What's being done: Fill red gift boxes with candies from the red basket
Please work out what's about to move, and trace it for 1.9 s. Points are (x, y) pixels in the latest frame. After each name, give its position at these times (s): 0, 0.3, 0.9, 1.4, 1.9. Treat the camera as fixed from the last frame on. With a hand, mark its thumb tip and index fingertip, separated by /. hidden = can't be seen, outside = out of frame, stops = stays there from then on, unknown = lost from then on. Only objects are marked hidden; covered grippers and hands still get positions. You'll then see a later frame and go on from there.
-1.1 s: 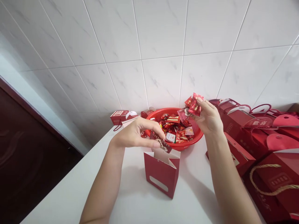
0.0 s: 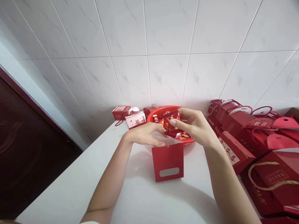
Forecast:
bunch of red wrapped candies: (172, 124) (170, 125) (167, 135) hidden hidden
right hand: (169, 120)/(169, 121) (167, 126)/(168, 129) (168, 135)/(167, 136) (179, 129)/(177, 130) (176, 140)/(176, 145)

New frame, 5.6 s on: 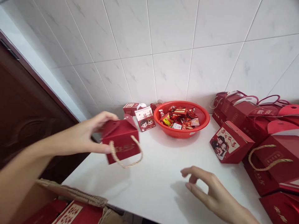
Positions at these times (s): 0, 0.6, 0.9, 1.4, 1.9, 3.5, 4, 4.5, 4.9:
small red gift box with rope handles: (121, 141) (167, 144) (167, 147) (165, 151) (164, 152) (171, 150) stops
left hand: (113, 149)/(123, 121) (162, 165)/(162, 141) (162, 148)/(155, 150) (156, 157)/(171, 145) (161, 161)/(171, 141) (134, 165)/(136, 158) (111, 184)/(104, 206) (128, 165)/(120, 174) (165, 115)/(160, 121)
right hand: (186, 182)/(181, 177) (182, 133)/(178, 127) (179, 132)/(173, 134) (168, 138)/(174, 143) (166, 146)/(177, 144) (189, 148)/(187, 132) unknown

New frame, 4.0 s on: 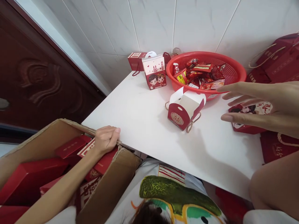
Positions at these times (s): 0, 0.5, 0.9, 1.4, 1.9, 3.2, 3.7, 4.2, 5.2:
white snack packet with green edge: (193, 86) (193, 86) (193, 86) (197, 78) (201, 68) (229, 57) (230, 58) (228, 59) (226, 60)
left hand: (119, 129)/(115, 143) (133, 116)/(126, 123) (183, 64)/(175, 73) (191, 94)/(198, 87) (202, 79)/(207, 67) (196, 85)/(199, 86) (194, 92)/(204, 92) (198, 79)/(203, 79) (204, 85)/(198, 85)

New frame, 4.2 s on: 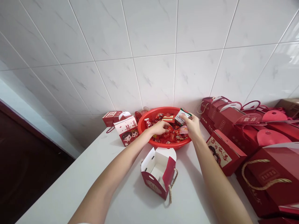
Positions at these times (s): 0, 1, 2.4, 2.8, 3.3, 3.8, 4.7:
white snack packet with green edge: (182, 117) (181, 117) (183, 116) (183, 117) (171, 120) (154, 149) (154, 173)
small red wrapped candy: hidden hidden hidden hidden (150, 128) (152, 175) hidden
left hand: (168, 131)/(172, 129) (174, 138)/(170, 138) (166, 139)/(171, 139) (168, 142)/(170, 140) (166, 134)/(159, 129) (143, 153)/(148, 154) (154, 136)/(155, 137)
right hand: (180, 115)/(182, 114) (179, 115)/(180, 115) (179, 114)/(180, 114) (179, 114)/(181, 115) (168, 118)/(167, 116) (153, 152)/(153, 150) (176, 131)/(175, 130)

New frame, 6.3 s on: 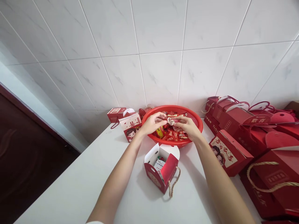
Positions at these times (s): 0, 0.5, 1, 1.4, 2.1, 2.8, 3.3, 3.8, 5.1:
small red gift box with rope handles: (161, 169) (161, 169) (163, 177) (165, 177) (165, 179) (168, 178) (168, 179) (169, 180) (176, 186)
red candy packet with white label: (171, 120) (158, 153) (151, 180) (151, 180) hidden hidden hidden hidden hidden
left hand: (167, 122)/(166, 118) (147, 149)/(150, 149) (154, 150)/(159, 155) (160, 165)/(167, 149) (162, 173)/(173, 148) (166, 177)/(161, 169) (167, 180)/(163, 163) (175, 178)/(163, 163) (182, 177)/(191, 147)
right hand: (171, 124)/(171, 119) (165, 147)/(160, 145) (176, 164)/(185, 156) (170, 172)/(178, 163) (168, 186)/(166, 168) (174, 177)/(193, 186) (179, 192)/(185, 199) (196, 172)/(191, 167) (178, 170)/(179, 166)

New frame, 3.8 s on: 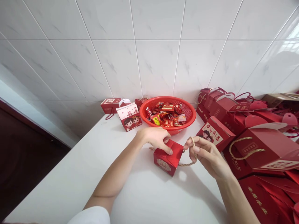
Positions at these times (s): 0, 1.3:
small red gift box with rope handles: (168, 158) (176, 158)
left hand: (173, 156)/(163, 145) (186, 143)/(190, 125)
right hand: (193, 146)/(187, 144) (179, 144)/(178, 144)

